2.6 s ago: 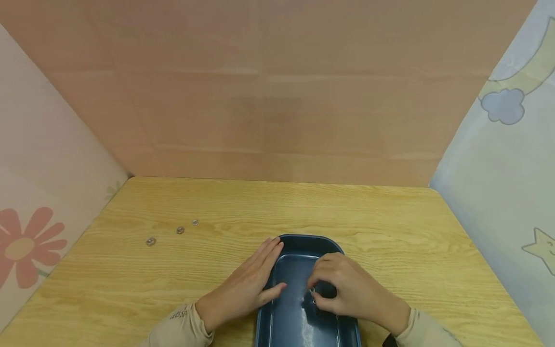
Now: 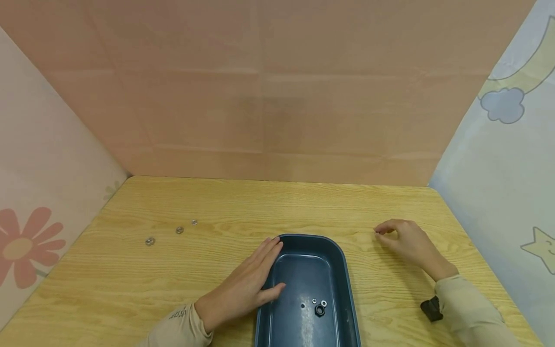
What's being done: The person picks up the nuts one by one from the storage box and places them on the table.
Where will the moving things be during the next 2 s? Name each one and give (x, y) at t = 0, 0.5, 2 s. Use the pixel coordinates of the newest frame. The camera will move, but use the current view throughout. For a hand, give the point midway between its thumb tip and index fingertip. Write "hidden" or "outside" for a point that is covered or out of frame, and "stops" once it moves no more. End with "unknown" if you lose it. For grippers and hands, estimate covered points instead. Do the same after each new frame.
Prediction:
right hand: (382, 236) (381, 242) (371, 243)

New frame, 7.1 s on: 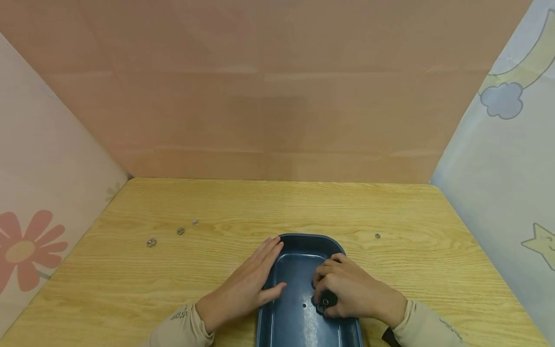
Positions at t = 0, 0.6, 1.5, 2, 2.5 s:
large black hex nut: (320, 308) (318, 299) (319, 285) (330, 273) (343, 259)
right hand: (324, 314) (321, 305) (323, 291) (335, 278) (349, 265)

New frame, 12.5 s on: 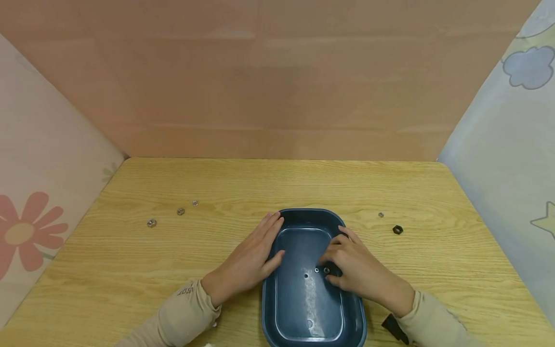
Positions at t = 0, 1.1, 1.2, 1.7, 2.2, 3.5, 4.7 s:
medium silver nut: (327, 271) (327, 274) (327, 274) (329, 275) (328, 276) (321, 274) (330, 250)
right hand: (328, 276) (331, 281) (331, 281) (332, 283) (332, 283) (326, 281) (333, 256)

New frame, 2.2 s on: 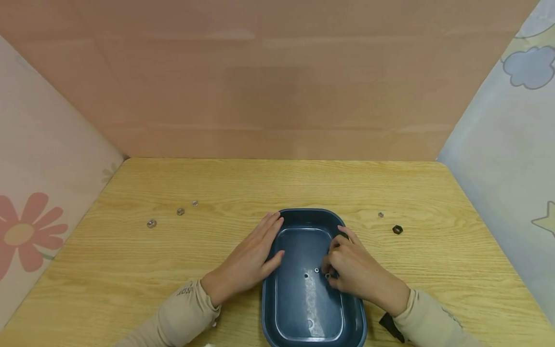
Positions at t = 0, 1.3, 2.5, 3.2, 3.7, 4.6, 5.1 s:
medium silver nut: (328, 276) (321, 274) (329, 249) (353, 236) (364, 234) (372, 239) (379, 242)
right hand: (332, 282) (326, 281) (333, 256) (356, 242) (367, 238) (375, 245) (383, 248)

